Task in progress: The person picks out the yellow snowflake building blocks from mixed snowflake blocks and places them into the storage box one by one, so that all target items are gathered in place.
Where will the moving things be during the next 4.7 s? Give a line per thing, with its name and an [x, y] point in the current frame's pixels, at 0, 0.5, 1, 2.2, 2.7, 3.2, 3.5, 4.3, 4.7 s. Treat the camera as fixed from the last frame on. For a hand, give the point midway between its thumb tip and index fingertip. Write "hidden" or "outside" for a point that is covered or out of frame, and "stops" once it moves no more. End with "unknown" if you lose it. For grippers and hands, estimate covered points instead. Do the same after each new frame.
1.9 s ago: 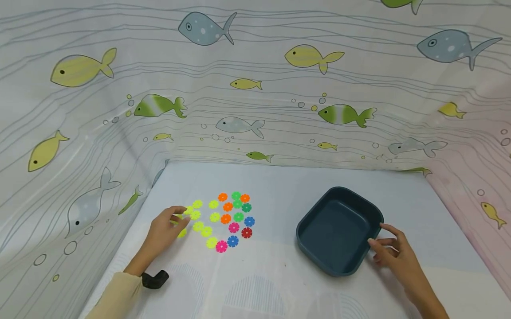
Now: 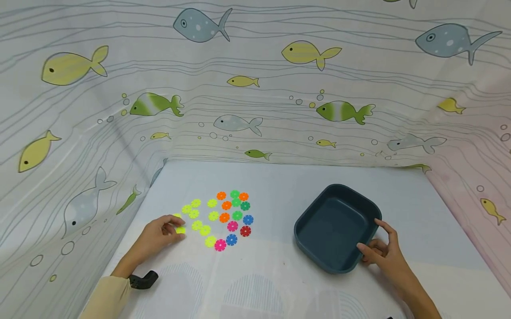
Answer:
yellow snowflake block: [180, 230] [179, 230] [178, 231] [183, 229] [191, 222] [199, 219] [204, 218] [221, 211] [233, 210]
left hand: [178, 232] [176, 232] [176, 233] [178, 230] [185, 225] [194, 222] [199, 220] [216, 213] [227, 212]

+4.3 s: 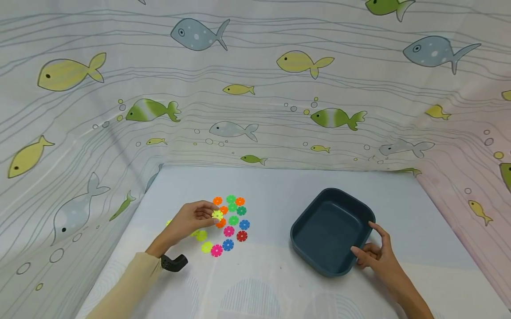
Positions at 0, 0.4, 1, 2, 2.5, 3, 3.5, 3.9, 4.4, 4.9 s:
yellow snowflake block: [217, 215] [230, 214] [243, 215] [275, 210] [288, 207] [307, 206] [323, 210] [334, 210] [346, 212] [353, 216]
left hand: [212, 218] [224, 216] [238, 217] [270, 212] [284, 210] [302, 208] [320, 212] [332, 211] [345, 213] [351, 217]

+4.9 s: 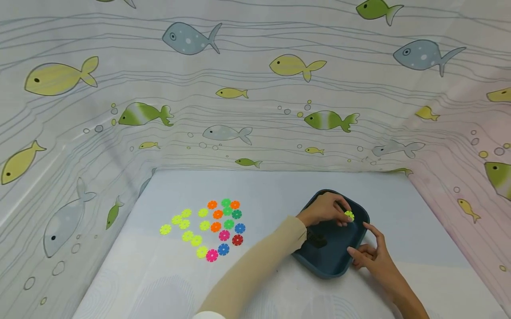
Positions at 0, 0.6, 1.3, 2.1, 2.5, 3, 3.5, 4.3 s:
yellow snowflake block: [349, 216] [349, 222] [350, 227] stops
left hand: [348, 217] [345, 223] [347, 225] [340, 215] [323, 211] [294, 213] [269, 214] [227, 216]

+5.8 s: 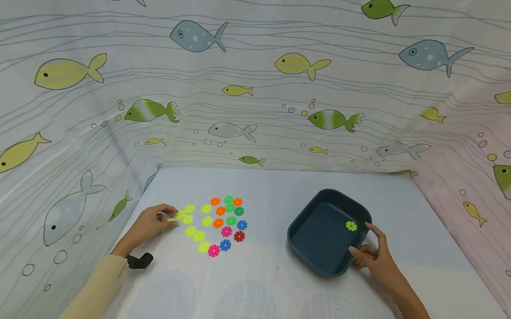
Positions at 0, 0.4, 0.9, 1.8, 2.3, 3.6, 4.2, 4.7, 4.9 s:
yellow snowflake block: [172, 219] [168, 221] [166, 221] [178, 213] [190, 209] [222, 206] [236, 204] [248, 207] [252, 208]
left hand: [171, 219] [167, 222] [163, 224] [173, 214] [185, 210] [217, 207] [232, 206] [243, 208] [248, 209]

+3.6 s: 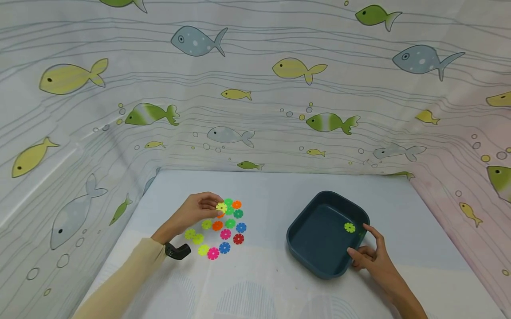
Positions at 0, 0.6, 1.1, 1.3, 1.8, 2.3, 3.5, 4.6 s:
yellow snowflake block: [221, 207] [235, 205] [247, 208] [251, 209] [266, 211] [283, 212] [326, 218] [343, 225]
left hand: [216, 209] [231, 207] [242, 210] [247, 210] [263, 213] [280, 214] [323, 221] [342, 227]

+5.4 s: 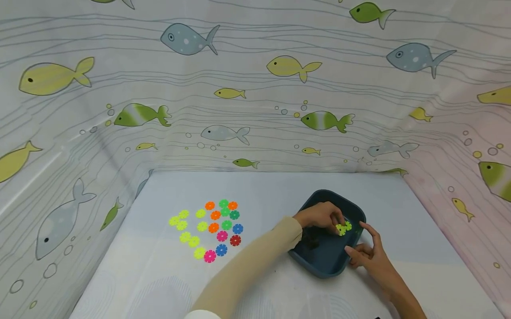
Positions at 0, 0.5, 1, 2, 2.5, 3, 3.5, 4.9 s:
left hand: [337, 231] [340, 235] [340, 236] [327, 220] [315, 222] [291, 213] [266, 214] [198, 215]

